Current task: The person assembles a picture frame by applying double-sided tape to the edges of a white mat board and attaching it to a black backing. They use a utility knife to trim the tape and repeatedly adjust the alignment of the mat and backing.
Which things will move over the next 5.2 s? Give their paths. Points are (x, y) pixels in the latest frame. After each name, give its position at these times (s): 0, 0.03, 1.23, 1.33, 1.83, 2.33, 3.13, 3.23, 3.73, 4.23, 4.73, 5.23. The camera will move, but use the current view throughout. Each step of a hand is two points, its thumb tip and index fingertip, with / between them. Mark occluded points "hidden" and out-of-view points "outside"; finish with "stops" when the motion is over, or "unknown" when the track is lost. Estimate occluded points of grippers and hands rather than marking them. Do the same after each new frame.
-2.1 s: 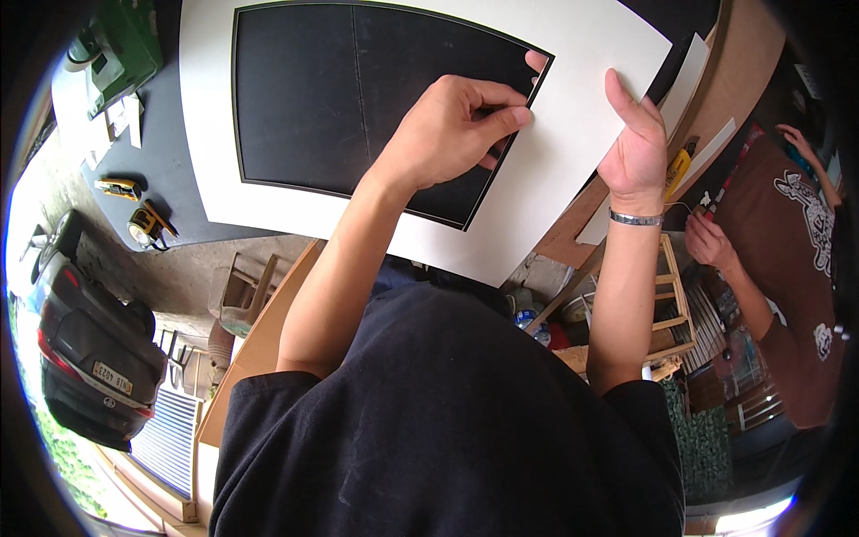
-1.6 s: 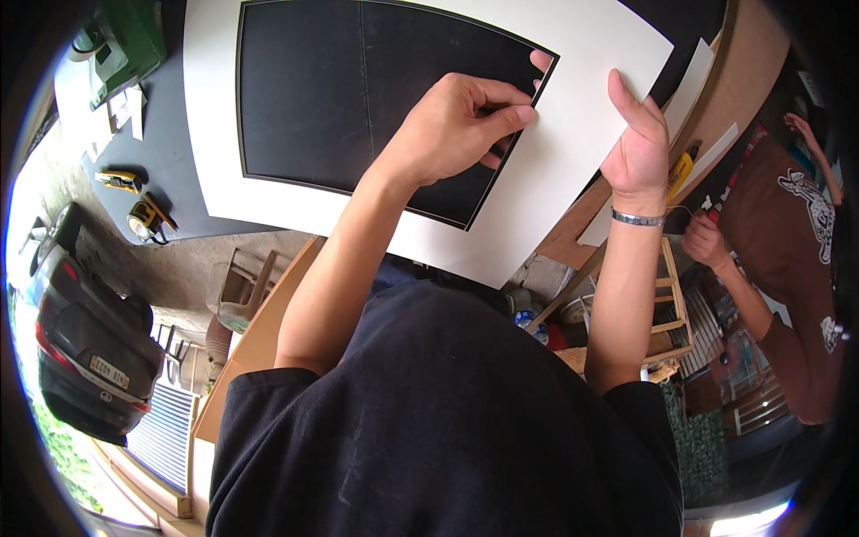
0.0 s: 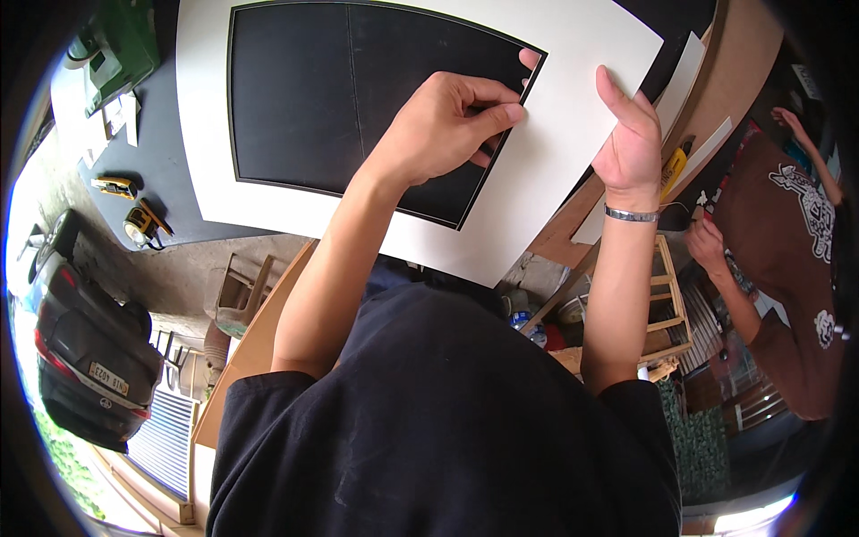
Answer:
white mat board with black-trimmed window: (380, 102) (380, 100) (381, 101) (382, 101) (382, 100) (381, 101) (371, 81) (373, 70) (376, 57) (375, 60) (376, 62) (370, 69)
left hand: (523, 111)/(519, 116) (523, 110)/(519, 115) (533, 116)/(521, 118) (534, 117)/(520, 118) (536, 114)/(522, 118) (534, 116)/(518, 120) (535, 67)/(523, 71) (540, 50)/(527, 55) (522, 118)/(512, 108) (512, 159)/(499, 161) stops
right hand: (609, 67)/(557, 37) (609, 67)/(557, 36) (609, 64)/(558, 34) (609, 64)/(558, 34) (610, 65)/(558, 35) (564, 120)/(552, 107) (545, 141)/(532, 119) (543, 164)/(538, 134) (531, 198)/(523, 180) stops

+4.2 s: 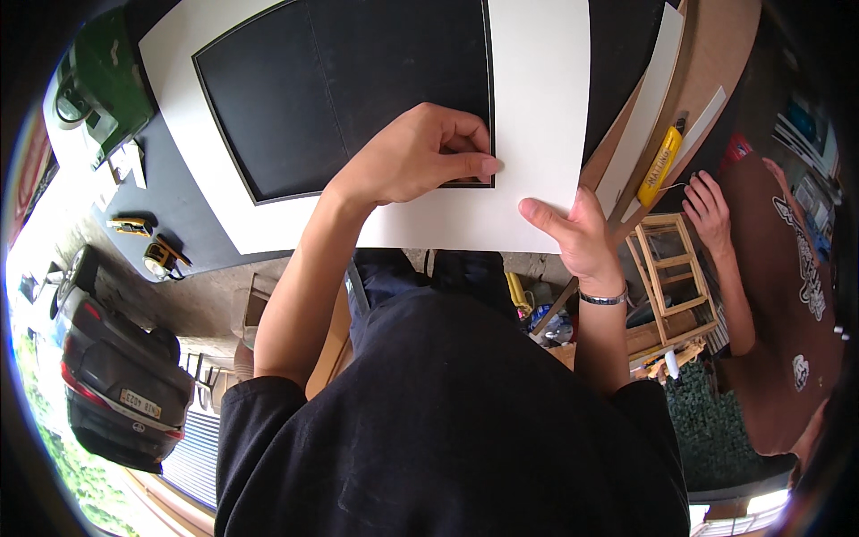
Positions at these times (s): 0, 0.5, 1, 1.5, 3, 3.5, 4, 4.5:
white mat board with black-trimmed window: (353, 87) (354, 89) (349, 97) (350, 91) (347, 99) (337, 77) (339, 64) (420, 73)
left hand: (497, 165)/(487, 168) (500, 168)/(491, 168) (500, 171)/(488, 172) (507, 161)/(489, 160) (501, 177)/(479, 176) (478, 150)/(462, 127) (171, 156)/(159, 149) (190, 123)/(194, 108)
right hand: (523, 200)/(514, 178) (527, 199)/(518, 177) (527, 199)/(515, 181) (528, 194)/(516, 175) (524, 127)/(510, 113) (518, 131)/(510, 110) (544, 119)/(533, 92) (669, 218)/(668, 188)

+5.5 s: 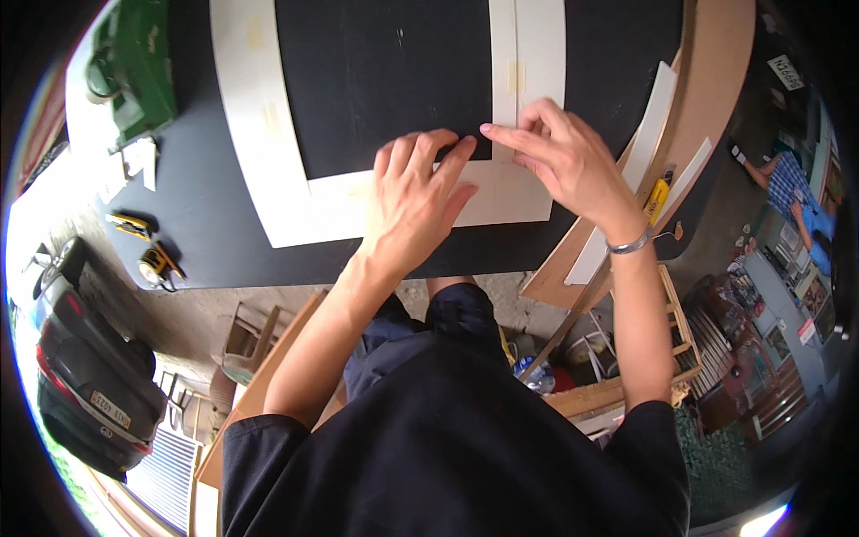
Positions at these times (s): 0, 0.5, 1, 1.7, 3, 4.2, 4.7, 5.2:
short piece of beige tape: hidden hidden hidden hidden hidden (124, 142) (156, 130) (521, 177)
left hand: (468, 185)/(471, 161) (471, 182)/(479, 162) (472, 180)/(506, 127) (471, 183)/(503, 136) (484, 177)/(507, 149) (514, 165)/(528, 153) (495, 176)/(510, 150) (484, 177)/(511, 132)
right hand: (526, 157)/(497, 133) (513, 157)/(504, 137) (504, 184)/(504, 150) (497, 183)/(510, 150) (498, 171)/(510, 148) (122, 153)/(132, 152) (165, 131)/(175, 123) (528, 176)/(528, 178)

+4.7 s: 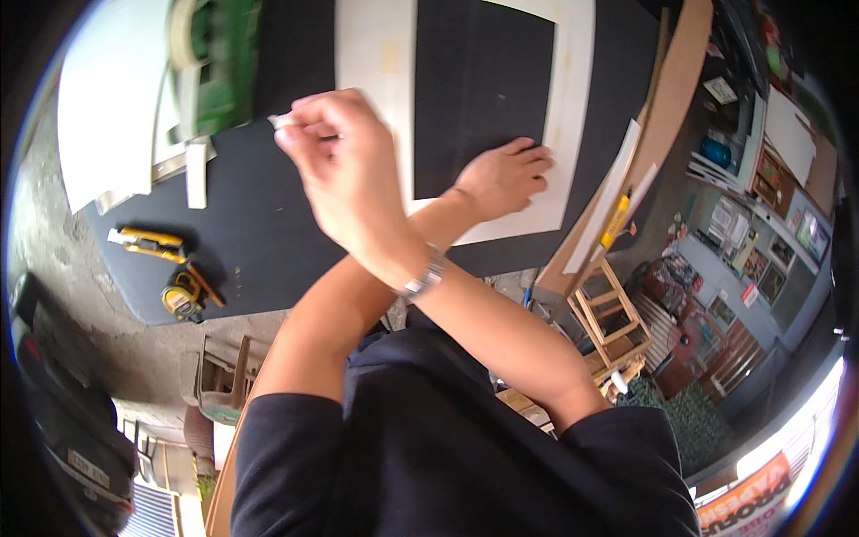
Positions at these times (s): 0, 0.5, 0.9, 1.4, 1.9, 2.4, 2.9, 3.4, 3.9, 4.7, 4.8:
white mat board with black-trimmed window: (481, 97) (481, 97) (481, 97) (481, 97) (481, 97) (481, 97) (481, 97) (481, 97) (481, 97) (481, 97) (474, 124)
short piece of beige tape: (281, 122) (544, 201) (534, 197) stops
right hand: (300, 127)/(311, 122) (548, 201)/(546, 202) (537, 190)/(533, 196) (535, 185)/(533, 193) (532, 197)/(539, 205) (538, 193)/(543, 197) (536, 188)/(525, 203) (528, 192)/(537, 214) (530, 189)/(538, 206) (561, 191)/(572, 177) (558, 190)/(569, 176)

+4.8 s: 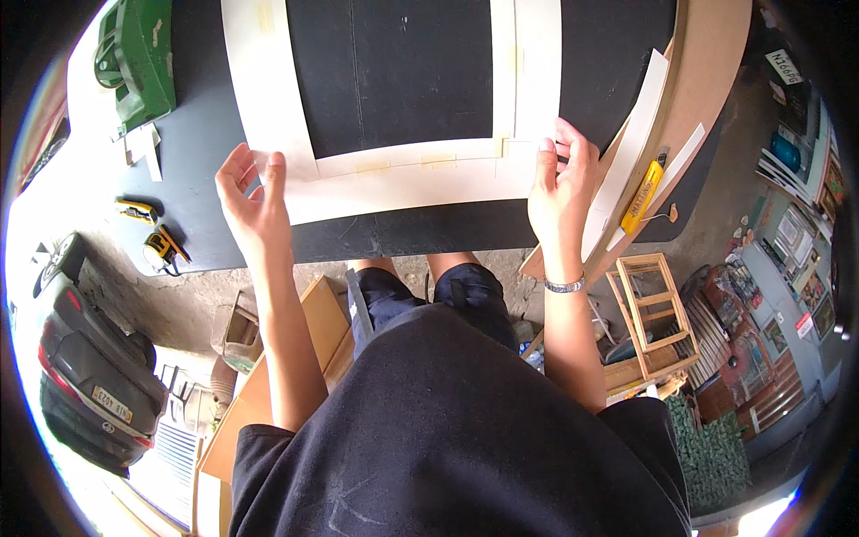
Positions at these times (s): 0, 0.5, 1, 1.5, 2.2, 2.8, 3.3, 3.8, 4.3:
white mat board with black-trimmed window: (395, 62) (665, 40) (727, 144) (639, 91) (399, 22) (436, 9) (467, 76) (377, 60) (373, 75)
left hand: (274, 156)/(240, 150) outside/(672, 394) (455, 143)/(474, 120) (366, 156)/(351, 130) (250, 155)/(243, 117) (310, 150)/(315, 126) (476, 260)/(489, 250) (397, 266)/(400, 251) (319, 276)/(324, 260)
right hand: (541, 141)/(561, 123) (616, 289)/(641, 255) (752, 367)/(762, 340) (726, 371)/(742, 331) (428, 213)/(390, 197) (544, 199)/(519, 178) (657, 108)/(654, 90) (141, 113)/(156, 101) (134, 137)/(142, 139)

